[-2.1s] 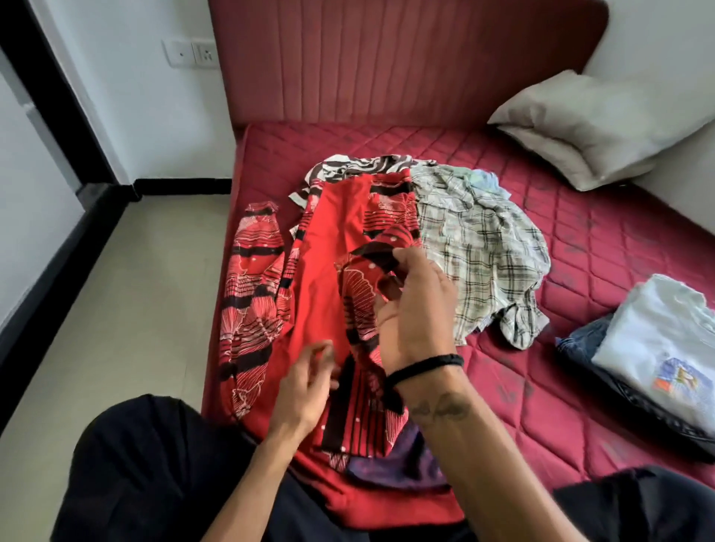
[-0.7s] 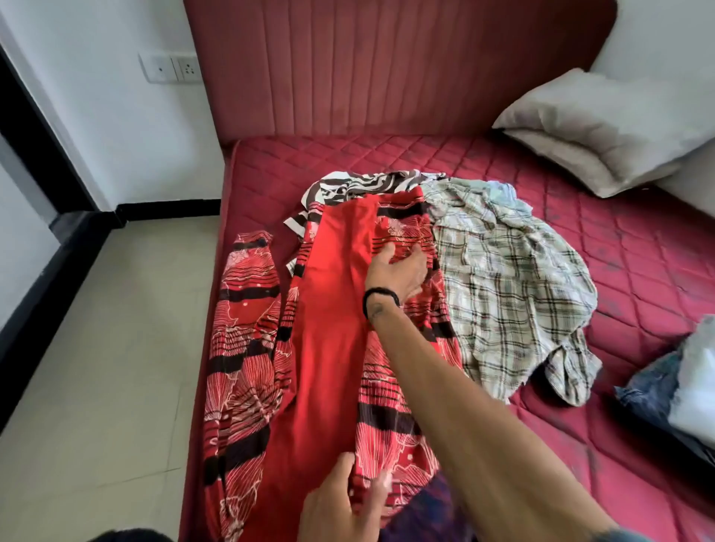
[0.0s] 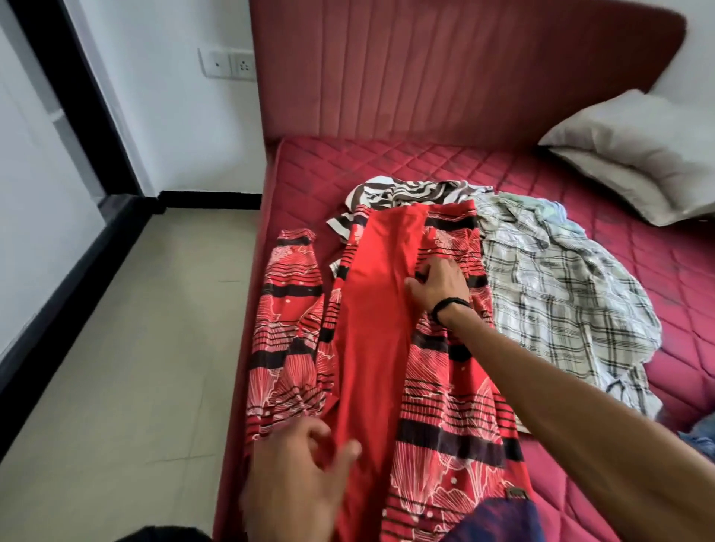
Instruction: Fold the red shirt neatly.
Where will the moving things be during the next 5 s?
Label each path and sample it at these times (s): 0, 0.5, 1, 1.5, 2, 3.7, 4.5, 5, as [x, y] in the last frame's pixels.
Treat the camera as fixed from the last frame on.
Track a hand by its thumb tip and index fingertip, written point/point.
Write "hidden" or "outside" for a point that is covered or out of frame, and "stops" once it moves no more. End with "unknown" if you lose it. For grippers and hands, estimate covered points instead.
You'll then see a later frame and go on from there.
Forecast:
red patterned shirt: [391, 380] [389, 382] [408, 395] [448, 381] [446, 366] [500, 460] outside [499, 403]
left hand: [367, 446]/[336, 440] [300, 437]/[248, 378] [318, 438]/[314, 448] outside/[477, 526] outside/[478, 502] outside [385, 360]/[383, 330] [468, 240]/[461, 263]
right hand: [405, 282]/[419, 277] [353, 235]/[362, 227] [407, 230]/[398, 233] [456, 272]/[468, 256] [471, 228]/[491, 219] outside [622, 467]/[527, 461] outside/[477, 534]

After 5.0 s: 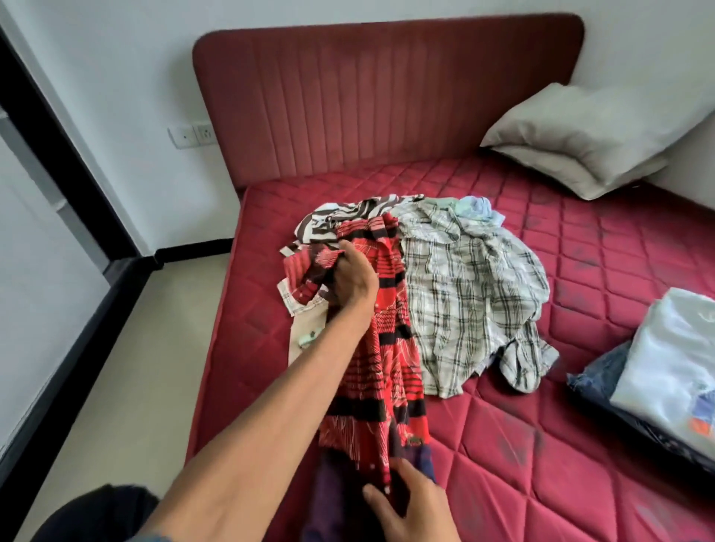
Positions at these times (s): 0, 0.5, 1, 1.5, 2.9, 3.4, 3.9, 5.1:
red patterned shirt: [380, 363] [373, 373] [383, 385] [397, 447] [407, 471] [401, 469] [399, 486] [385, 408]
left hand: [341, 244]/[355, 263] [350, 289]/[321, 294] [341, 520]/[324, 451] outside/[330, 517] [338, 436]/[357, 426] outside outside [363, 409]/[362, 422]
right hand: [362, 497]/[368, 465] [398, 496]/[428, 458] [422, 539]/[445, 467] outside [430, 423]/[415, 410] outside outside [398, 406]/[411, 413]

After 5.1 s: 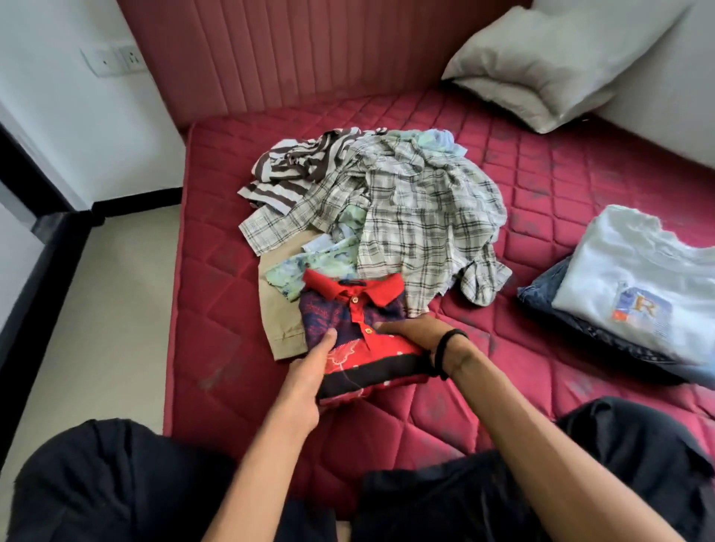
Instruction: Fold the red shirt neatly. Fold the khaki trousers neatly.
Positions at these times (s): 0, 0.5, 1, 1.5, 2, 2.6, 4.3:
red patterned shirt: [360, 339] [538, 297] [630, 286] [658, 279] stops
plaid shirt: [419, 212] [419, 212] [419, 212] [419, 212] [419, 212] [419, 212] [391, 261]
left hand: [340, 332]/[340, 345] [536, 260]/[535, 288] [628, 258]/[598, 274] [606, 292]/[590, 280] [343, 289]/[343, 277] [305, 295]/[301, 275] [367, 368]/[370, 336]
right hand: [373, 328]/[385, 335] [614, 277]/[594, 286] [702, 303]/[707, 303] [620, 303]/[639, 277] [527, 303]/[548, 286] [298, 308]/[335, 289] [439, 313]/[493, 274]

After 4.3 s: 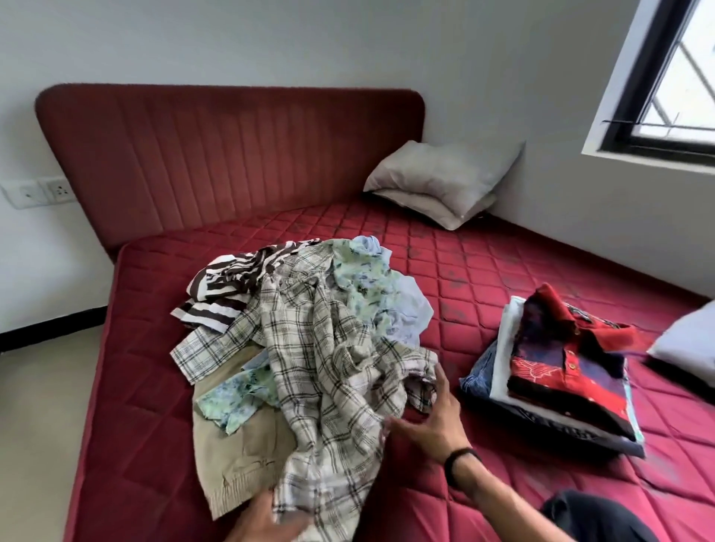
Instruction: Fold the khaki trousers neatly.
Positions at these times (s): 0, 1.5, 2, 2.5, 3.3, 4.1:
khaki trousers: [240, 447] hidden hidden [227, 388] [356, 181] outside
plaid shirt: [330, 380] [218, 332] [170, 327] stops
green floral shirt: [360, 285] [233, 179] [257, 284] stops
left hand: [317, 510]/[317, 468] [205, 212]/[203, 210] unknown

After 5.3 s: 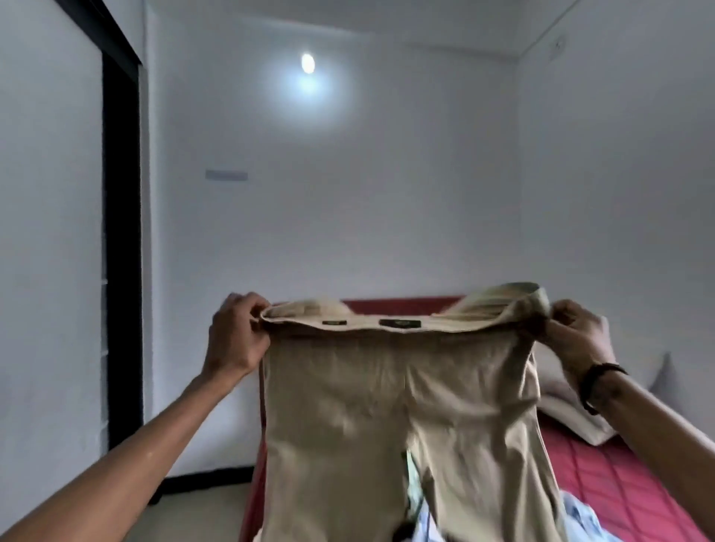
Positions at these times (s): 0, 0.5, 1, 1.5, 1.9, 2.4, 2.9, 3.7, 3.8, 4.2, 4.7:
khaki trousers: [408, 419] outside outside stops
left hand: [260, 332]/[268, 316] outside outside outside outside outside outside outside outside outside outside
right hand: [528, 333]/[538, 322] outside outside outside outside outside outside outside outside outside outside

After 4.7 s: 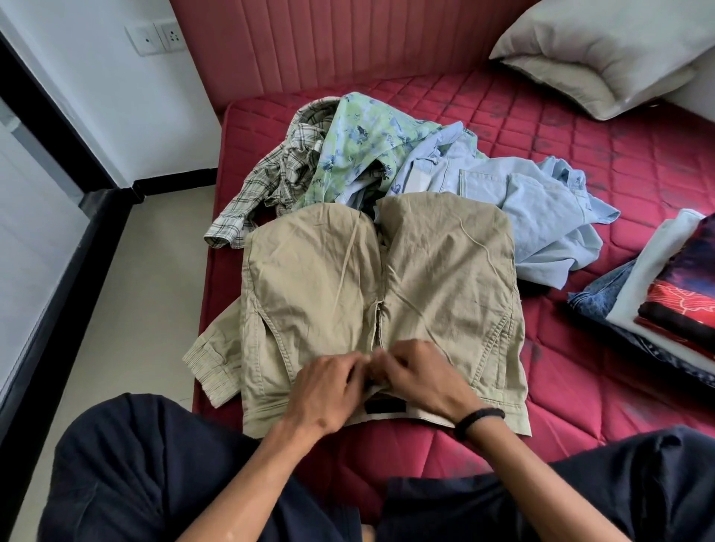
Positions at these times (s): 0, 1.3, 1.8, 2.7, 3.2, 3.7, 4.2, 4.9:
left hand: [367, 358]/[364, 366] [383, 302]/[367, 297] [393, 312]/[371, 293] [373, 326]/[381, 303] [375, 316]/[381, 292] [381, 307]/[378, 281] [381, 306]/[376, 277] [282, 387]/[330, 358]
right hand: [376, 353]/[388, 373] [373, 336]/[375, 333] [385, 337]/[387, 340] [382, 333]/[379, 331] [379, 351]/[377, 345] [381, 337]/[381, 338] [378, 377]/[379, 375] [481, 406]/[464, 373]

